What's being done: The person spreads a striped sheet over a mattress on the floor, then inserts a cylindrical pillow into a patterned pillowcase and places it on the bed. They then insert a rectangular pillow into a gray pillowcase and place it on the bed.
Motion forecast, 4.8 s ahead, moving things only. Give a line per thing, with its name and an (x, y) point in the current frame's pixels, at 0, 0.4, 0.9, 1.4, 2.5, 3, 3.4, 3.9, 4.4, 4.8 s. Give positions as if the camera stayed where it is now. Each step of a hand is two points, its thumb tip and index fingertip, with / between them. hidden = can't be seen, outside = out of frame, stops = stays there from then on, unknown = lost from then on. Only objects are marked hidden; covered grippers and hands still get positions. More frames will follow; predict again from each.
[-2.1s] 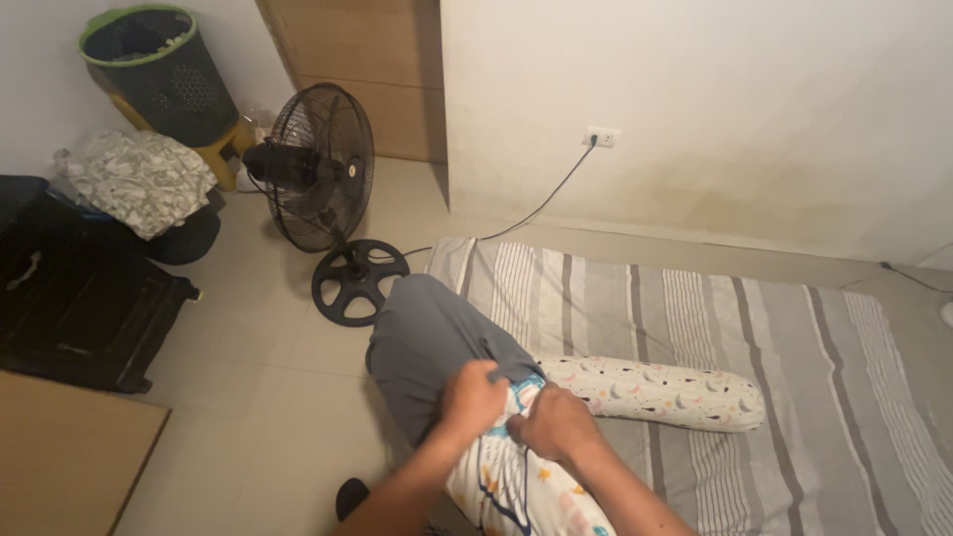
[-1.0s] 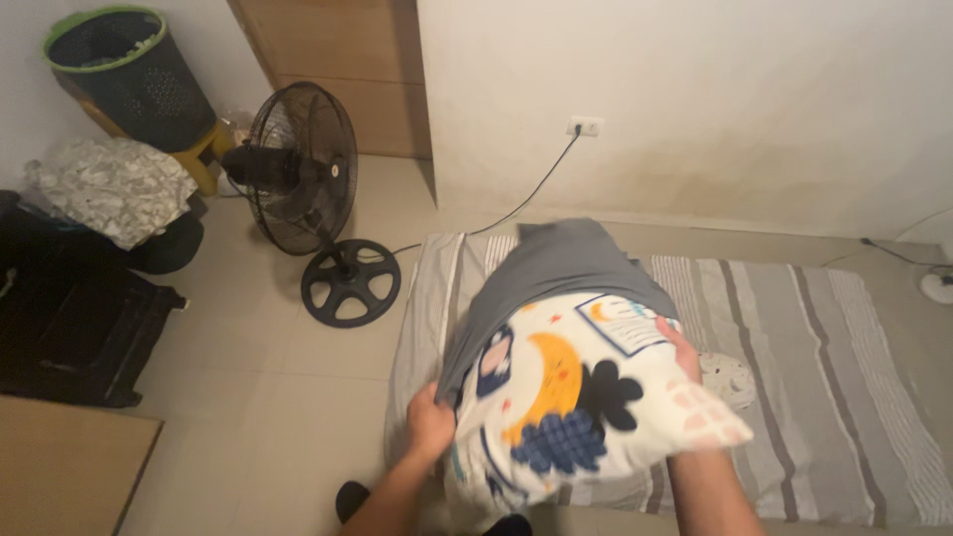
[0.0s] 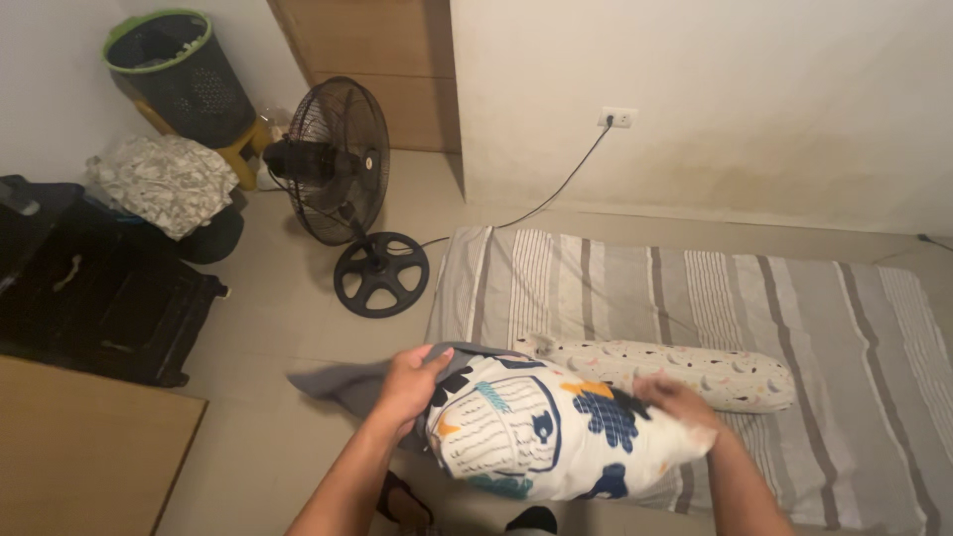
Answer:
gray pillowcase: (365, 384) (353, 351) (448, 337) (560, 367) (562, 333) (613, 304) (502, 297) (484, 288) (521, 316) (516, 365)
rectangular cartoon-print pillow: (558, 424) (502, 466) (505, 445) (489, 435) (506, 424) (524, 427) (517, 439) (497, 425) (505, 430) (512, 450)
left hand: (450, 353)/(459, 357) (483, 368)/(476, 378) (402, 352)/(396, 352) (405, 401)/(418, 403) (438, 401)/(443, 403) (540, 333)/(551, 321) (518, 331)/(531, 311) (456, 317)/(462, 297) (434, 366)/(431, 368) (423, 390)/(418, 390)
right hand: (644, 392)/(641, 381) (478, 373)/(475, 354) (574, 388)/(571, 377) (596, 384)/(599, 396) (583, 333)/(596, 344) (549, 328)/(557, 328) (563, 353)/(571, 336) (549, 362)/(552, 357) (556, 343)/(552, 338) (568, 370)/(564, 365)

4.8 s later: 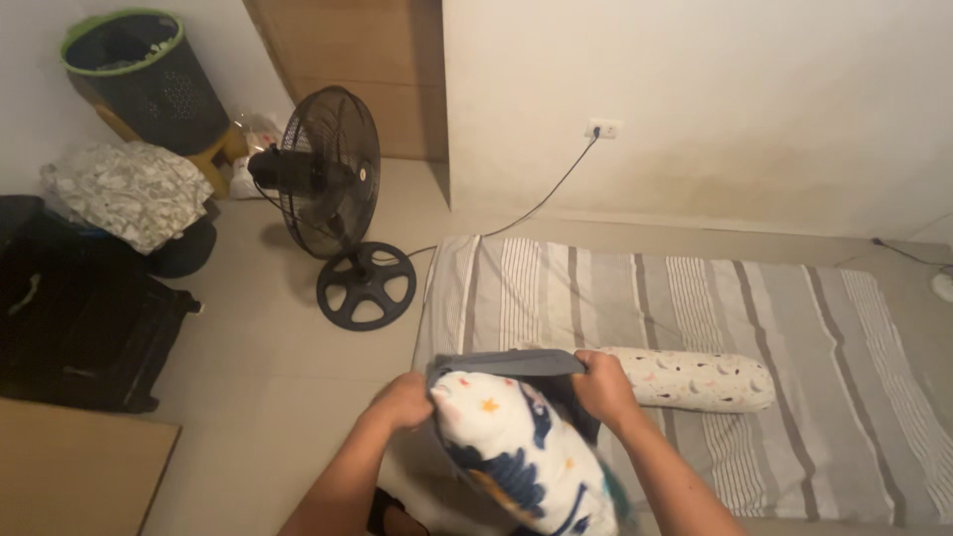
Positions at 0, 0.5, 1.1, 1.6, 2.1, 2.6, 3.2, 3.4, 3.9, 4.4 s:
gray pillowcase: (521, 366) (518, 350) (473, 355) (518, 367) (557, 361) (564, 365) (589, 374) (604, 357) (567, 447) (584, 393)
rectangular cartoon-print pillow: (521, 451) (543, 448) (604, 445) (571, 443) (549, 417) (551, 415) (585, 428) (611, 400) (614, 403) (588, 409)
left hand: (428, 394)/(422, 394) (481, 379)/(487, 331) (555, 370)/(563, 363) (469, 360)/(482, 347) (456, 372)/(460, 357) (462, 383)/(469, 371) (482, 452)/(471, 454) (489, 399)/(476, 415) (489, 367)/(471, 389) (464, 401)/(454, 412)
right hand: (575, 370)/(570, 365) (558, 362)/(561, 359) (641, 385)/(650, 376) (641, 406)/(635, 401) (669, 380)/(663, 367) (692, 370)/(680, 355) (722, 361)/(710, 331) (772, 361)/(765, 338) (752, 398)/(733, 380) (734, 393)/(717, 379)

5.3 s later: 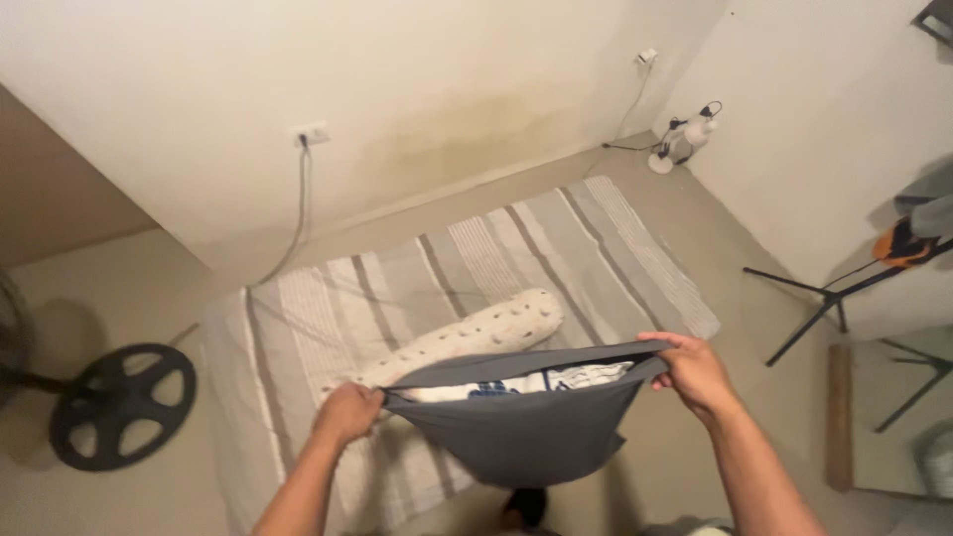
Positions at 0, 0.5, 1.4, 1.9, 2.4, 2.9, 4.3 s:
gray pillowcase: (521, 426) (593, 357) (715, 240) (739, 156) (628, 278) stops
rectangular cartoon-print pillow: (514, 386) (580, 327) (661, 206) (738, 179) hidden hidden hidden
left hand: (377, 390)/(368, 410) (450, 324)/(459, 335) (612, 199)/(618, 209) (693, 188)/(689, 193) (617, 240)/(604, 246) (479, 330)/(461, 331) (201, 439)/(198, 432)
right hand: (653, 349)/(637, 339) (727, 310)/(707, 297) (803, 167)/(787, 164) (839, 151)/(832, 150) (759, 208)/(761, 213) (652, 226)/(653, 228) (435, 337)/(447, 330)

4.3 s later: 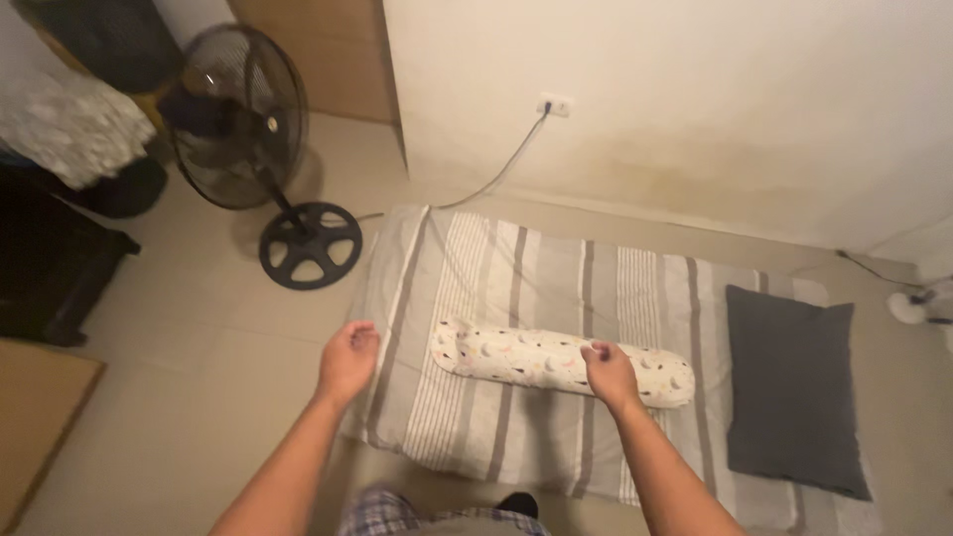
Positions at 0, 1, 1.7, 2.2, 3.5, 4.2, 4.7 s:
mattress with gray striped sheet: (596, 365) (596, 365) (596, 365) (360, 304) (368, 175) stops
left hand: (373, 335)/(371, 327) (314, 260)/(317, 255) (344, 299)/(344, 294) (365, 317)/(360, 315) (357, 311)/(361, 313) (327, 224)/(345, 226) (275, 137)/(292, 131)
right hand: (586, 349)/(598, 348) (418, 345)/(447, 351) (372, 393)/(390, 413) (371, 407)/(389, 420) (356, 347)/(372, 362) (290, 268)/(310, 291) (305, 222)/(337, 232)

